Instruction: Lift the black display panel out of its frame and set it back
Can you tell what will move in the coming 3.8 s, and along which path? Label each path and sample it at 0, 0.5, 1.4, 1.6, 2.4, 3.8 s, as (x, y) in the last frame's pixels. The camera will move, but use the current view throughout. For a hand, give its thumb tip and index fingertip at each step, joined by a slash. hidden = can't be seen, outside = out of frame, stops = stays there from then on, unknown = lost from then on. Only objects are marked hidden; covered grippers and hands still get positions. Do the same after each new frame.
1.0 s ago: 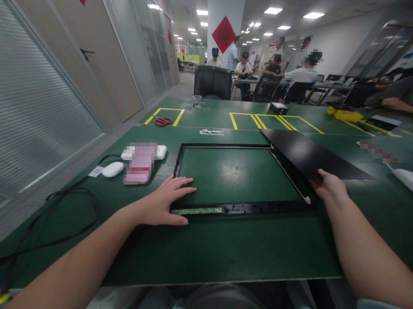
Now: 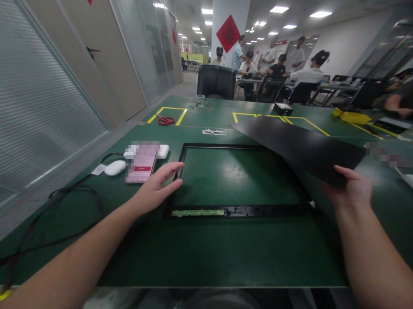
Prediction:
black display panel: (300, 149) (249, 165) (226, 166) (227, 168) (233, 172) (234, 172)
left hand: (182, 180)/(186, 166) (173, 171)/(182, 160) (177, 175)/(176, 156) (181, 177)/(179, 159) (184, 180)/(185, 164) (184, 182)/(186, 167)
right hand: (331, 169)/(340, 165) (324, 171)/(328, 169) (300, 170)/(297, 166) (300, 169)/(298, 167) (300, 169)/(298, 169) (293, 176)/(292, 175)

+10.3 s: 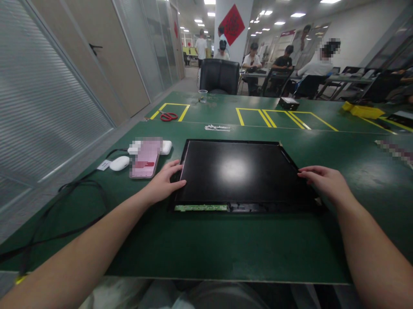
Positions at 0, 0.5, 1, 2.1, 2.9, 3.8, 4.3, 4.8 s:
left hand: (189, 181)/(187, 169) (188, 182)/(187, 170) (188, 182)/(187, 169) (180, 200)/(191, 188) (180, 198)/(188, 195) (182, 177)/(181, 164) (183, 179)/(181, 173) (179, 172)/(185, 165)

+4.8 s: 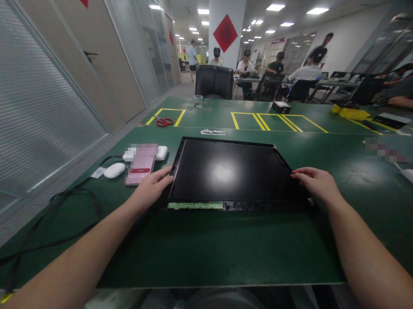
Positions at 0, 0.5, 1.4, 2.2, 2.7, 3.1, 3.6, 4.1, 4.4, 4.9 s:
black display panel: (232, 170) (230, 170) (231, 170) (231, 168) (231, 169) (231, 169) (230, 169) (230, 167) (233, 165) (236, 160)
left hand: (175, 177)/(181, 170) (176, 178)/(176, 166) (185, 179)/(177, 165) (184, 180)/(187, 165) (183, 181)/(187, 167) (183, 181)/(186, 168) (182, 180)/(185, 167) (183, 181)/(188, 165) (183, 183)/(187, 161) (178, 182)/(182, 158)
right hand: (293, 175)/(292, 176) (293, 175)/(293, 175) (293, 175)/(292, 176) (293, 175)/(292, 176) (293, 175)/(292, 176) (293, 175)/(292, 176) (293, 175)/(292, 176) (294, 174)/(293, 175) (297, 172)/(295, 170) (300, 168)/(303, 167)

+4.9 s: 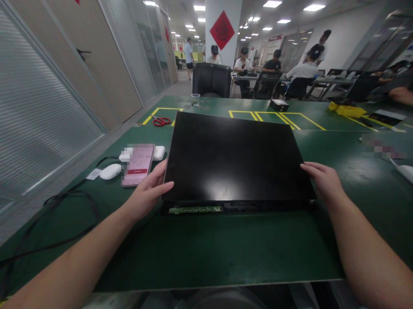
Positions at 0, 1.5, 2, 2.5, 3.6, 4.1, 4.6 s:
black display panel: (235, 159) (330, 149) (328, 153) (316, 156) (314, 155) (308, 151) (285, 149)
left hand: (176, 182)/(179, 158) (186, 224)/(198, 190) (184, 219)/(197, 190) stops
right hand: (298, 166)/(302, 165) (344, 165)/(362, 164) (341, 166)/(347, 163) (327, 172)/(337, 168) (322, 171)/(328, 167) (313, 166)/(317, 163) (300, 165)/(302, 159)

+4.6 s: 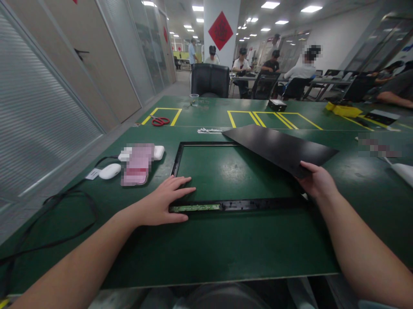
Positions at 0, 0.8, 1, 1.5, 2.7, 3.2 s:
black display panel: (283, 149) (261, 153) (255, 154) (223, 162) (228, 169) (229, 168)
left hand: (184, 217)/(196, 189) (169, 176)/(170, 167) (154, 160)/(155, 158) (165, 171)/(169, 163) (179, 177)/(181, 169) (178, 180)/(181, 168)

